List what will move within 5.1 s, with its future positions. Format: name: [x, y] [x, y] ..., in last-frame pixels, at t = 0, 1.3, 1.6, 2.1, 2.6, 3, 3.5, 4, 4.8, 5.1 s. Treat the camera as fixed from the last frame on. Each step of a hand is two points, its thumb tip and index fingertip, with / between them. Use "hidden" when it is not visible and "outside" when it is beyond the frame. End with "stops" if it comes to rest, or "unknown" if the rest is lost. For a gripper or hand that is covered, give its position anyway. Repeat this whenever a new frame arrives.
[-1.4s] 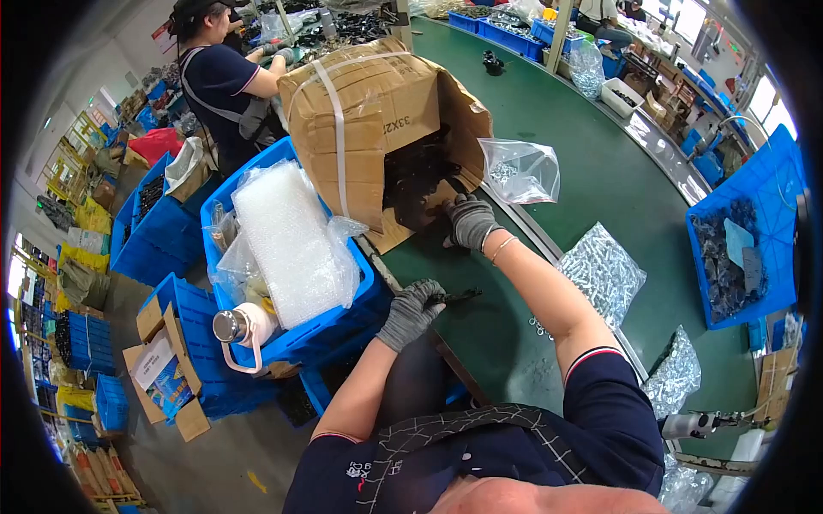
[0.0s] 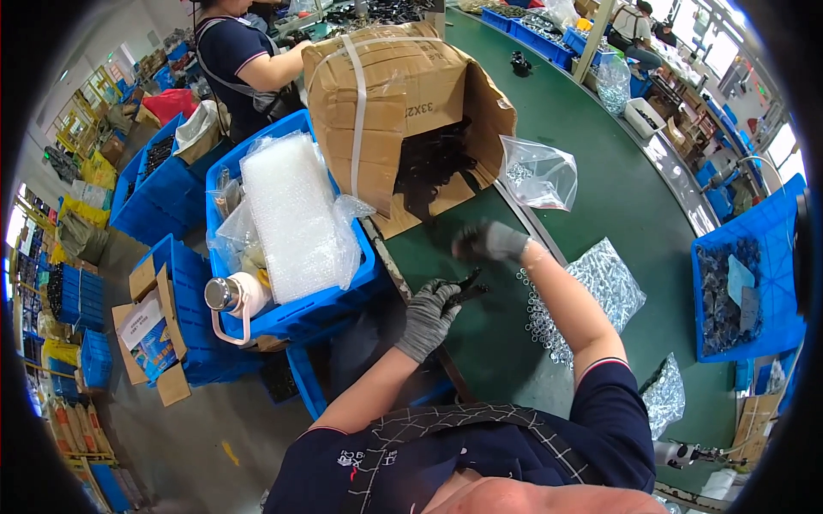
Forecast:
stack of black metal plates: [463, 292] [466, 292] [465, 288] [464, 290] [467, 291] [470, 293] [469, 297] [476, 310] [471, 303] [472, 302]
black metal plate: [418, 203] [455, 236] hidden hidden hidden hidden hidden hidden hidden hidden
black metal plate: hidden hidden hidden hidden hidden [457, 189] [478, 219] [496, 225] hidden hidden
black metal plate: hidden hidden hidden hidden hidden [443, 185] [451, 208] [451, 208] [458, 207] [463, 259]
right hand: [462, 254]/[456, 250] [450, 236]/[452, 217] [465, 222]/[450, 210] [467, 194]/[461, 176] [437, 183]/[444, 149] [453, 231]/[452, 214] [477, 237]/[494, 216] [510, 248]/[507, 242] [465, 224]/[451, 214] [483, 256]/[468, 239]

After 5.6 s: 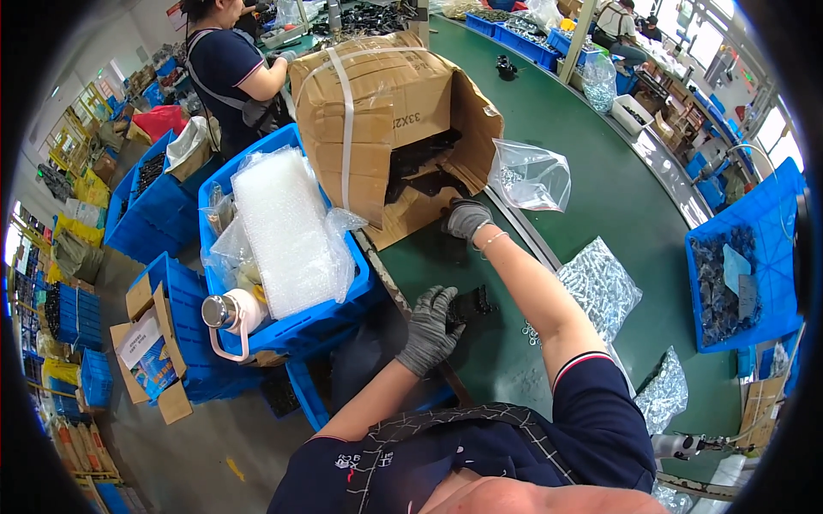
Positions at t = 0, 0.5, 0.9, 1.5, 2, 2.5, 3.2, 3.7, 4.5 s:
stack of black metal plates: [469, 305] [465, 303] [462, 306] [467, 310] [460, 314] [464, 317] [453, 295] [454, 293] [486, 345]
black metal plate: [435, 182] [422, 184] [448, 206] hidden hidden hidden hidden hidden hidden
left hand: [459, 325]/[450, 290] [458, 326]/[452, 290] [454, 324]/[446, 286] [458, 332]/[458, 299] [453, 334]/[452, 299] [455, 334]/[454, 299] [449, 320]/[446, 281] [445, 317]/[438, 282] [474, 363]/[467, 327]
right hand: [446, 216]/[449, 207] [450, 188]/[441, 172] [461, 217]/[458, 207] [400, 129]/[406, 113] [400, 129]/[405, 126] [418, 135]/[402, 126] [435, 203]/[433, 175] [497, 253]/[491, 229] [516, 275]/[516, 268]

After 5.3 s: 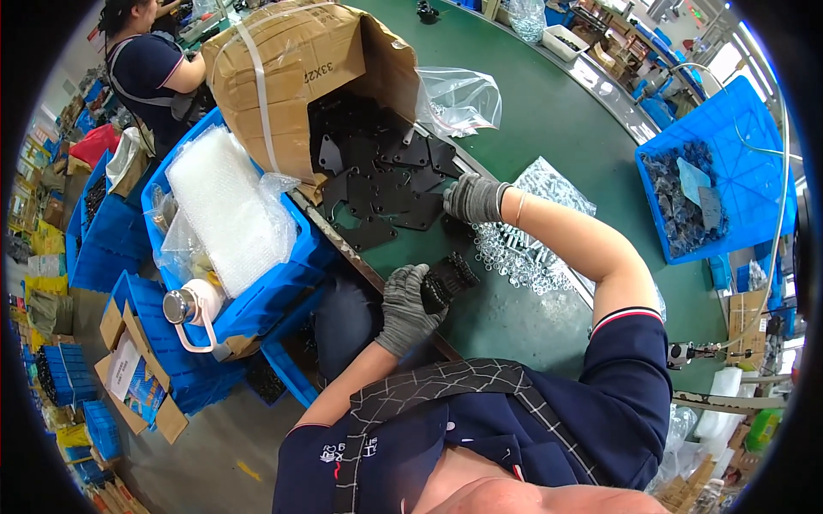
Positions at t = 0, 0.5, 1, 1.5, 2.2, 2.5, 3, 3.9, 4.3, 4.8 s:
black metal plate: [457, 229] [447, 222] [443, 254] hidden hidden hidden hidden hidden hidden hidden
black metal plate: [419, 211] [419, 211] [419, 211] [409, 215] [424, 247] hidden hidden hidden hidden hidden
black metal plate: [368, 234] [368, 234] [368, 234] [368, 234] [368, 234] [368, 234] [393, 228] hidden hidden hidden
black metal plate: [392, 197] [392, 197] [392, 197] [392, 197] [392, 197] [392, 197] [392, 197] [428, 240] [423, 249] hidden
right hand: [459, 208]/[459, 202] [466, 206]/[472, 199] [451, 246]/[430, 240] [421, 226]/[412, 193] [440, 230]/[425, 223] [403, 229]/[386, 217] [402, 233]/[392, 211] [423, 223]/[423, 225] [428, 224]/[404, 239] [395, 212]/[394, 177]

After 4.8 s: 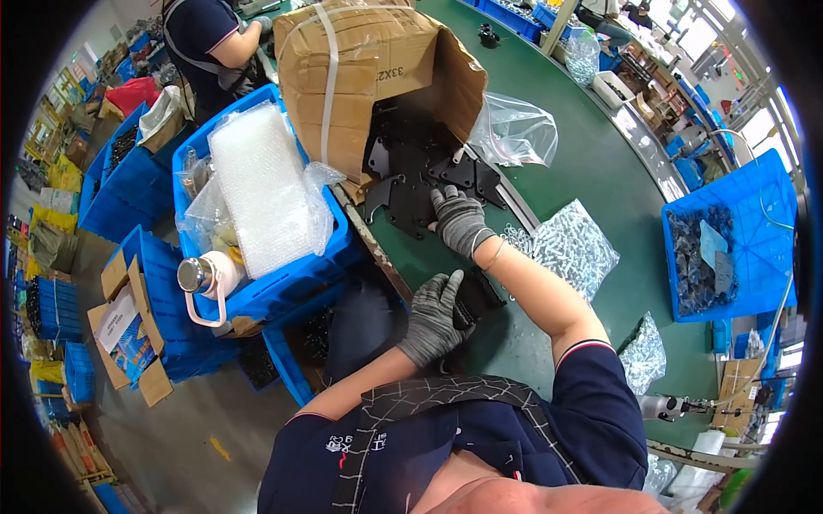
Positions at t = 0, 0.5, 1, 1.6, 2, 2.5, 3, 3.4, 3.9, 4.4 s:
stack of black metal plates: [476, 296] [472, 293] [473, 295] [471, 290] [471, 303] [480, 317] stops
black metal plate: [428, 209] [459, 237] [452, 250] [461, 255] [456, 275] hidden hidden hidden hidden hidden
black metal plate: [406, 212] [406, 212] [406, 212] [406, 212] [406, 212] [408, 235] [440, 248] [463, 272] hidden hidden
black metal plate: hidden [430, 207] [430, 207] [430, 207] [430, 207] [430, 207] [430, 207] [430, 207] [422, 210] [447, 267]
left hand: [472, 323]/[457, 271] [466, 324]/[444, 270] [468, 327]/[450, 273] [468, 323]/[451, 269] [472, 326]/[459, 280] [473, 354]/[471, 301] [470, 346]/[456, 291] [462, 325]/[447, 283] [453, 310]/[441, 277] [453, 315]/[441, 278]
right hand: [429, 227]/[435, 193] [449, 228]/[456, 232] [444, 243]/[445, 248] [459, 248]/[438, 251] [474, 256]/[447, 262] [428, 241]/[409, 228] [440, 249]/[431, 236] [466, 265]/[453, 267] [422, 225]/[431, 200] [479, 210]/[474, 203]

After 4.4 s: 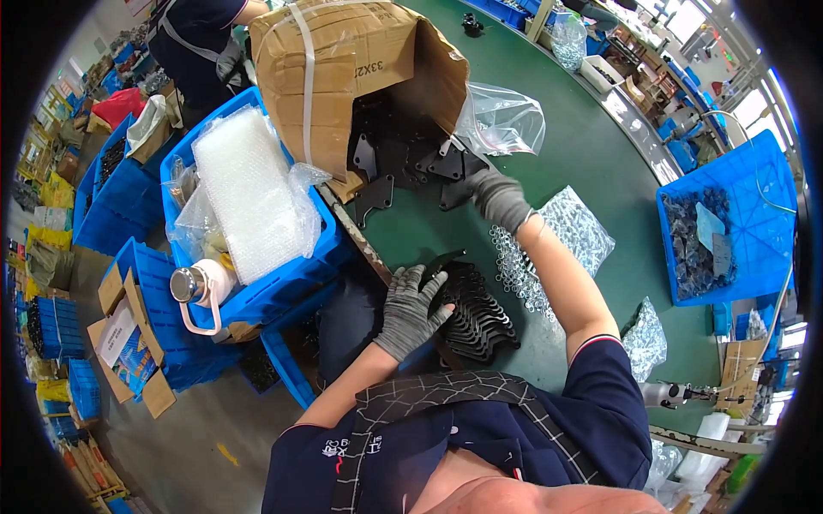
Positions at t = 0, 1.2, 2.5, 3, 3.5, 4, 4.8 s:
stack of black metal plates: [475, 311] [469, 310] [466, 304] stops
black metal plate: [446, 164] [446, 164] [436, 171] [436, 199] hidden hidden hidden
black metal plate: hidden hidden [399, 188] [399, 188] [402, 205] [424, 235] hidden
black metal plate: hidden hidden hidden hidden [459, 183] [459, 183] [431, 210]
left hand: [450, 309]/[437, 273] [434, 292]/[441, 268] [431, 291]/[431, 261] [433, 285]/[424, 254] [433, 289]/[426, 255] [430, 289]/[425, 253] [430, 283]/[421, 245]
right hand: [473, 201]/[468, 194] [371, 214]/[355, 207] [448, 206]/[436, 191] [472, 206]/[462, 194] [424, 227]/[425, 209] [469, 243]/[447, 234] [451, 227]/[444, 201]

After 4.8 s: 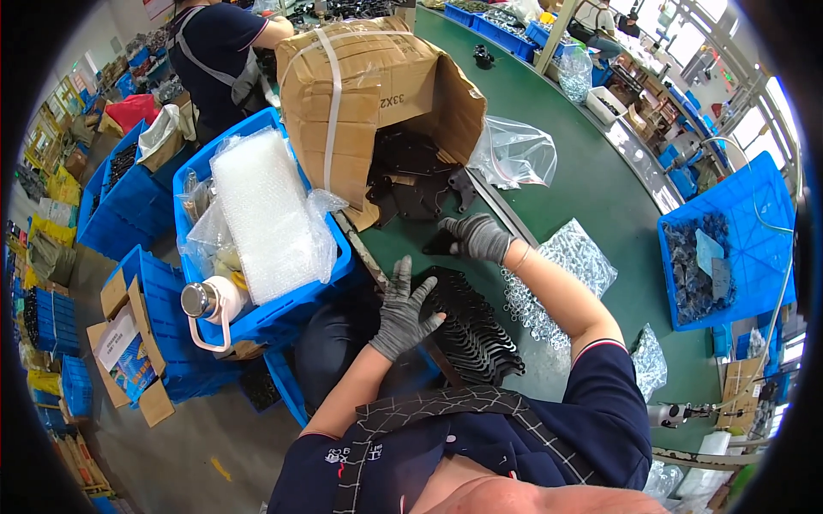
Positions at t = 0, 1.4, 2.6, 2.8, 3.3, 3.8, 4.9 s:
stack of black metal plates: [472, 328] [465, 327] [471, 321] [472, 322] [469, 329] [481, 342] [475, 331]
black metal plate: [414, 202] [396, 188] [435, 220] [441, 253] [423, 275] hidden hidden
left hand: [438, 312]/[430, 276] [439, 310]/[427, 270] [435, 301]/[423, 266] [435, 300]/[424, 267] [427, 289]/[406, 260] [448, 326]/[432, 290] [437, 306]/[436, 285]
right hand: [459, 259]/[452, 233] [381, 200]/[390, 186] [449, 233]/[448, 222] [447, 249]/[442, 238] [426, 262]/[419, 259] [454, 290]/[445, 280] [421, 192]/[436, 178]

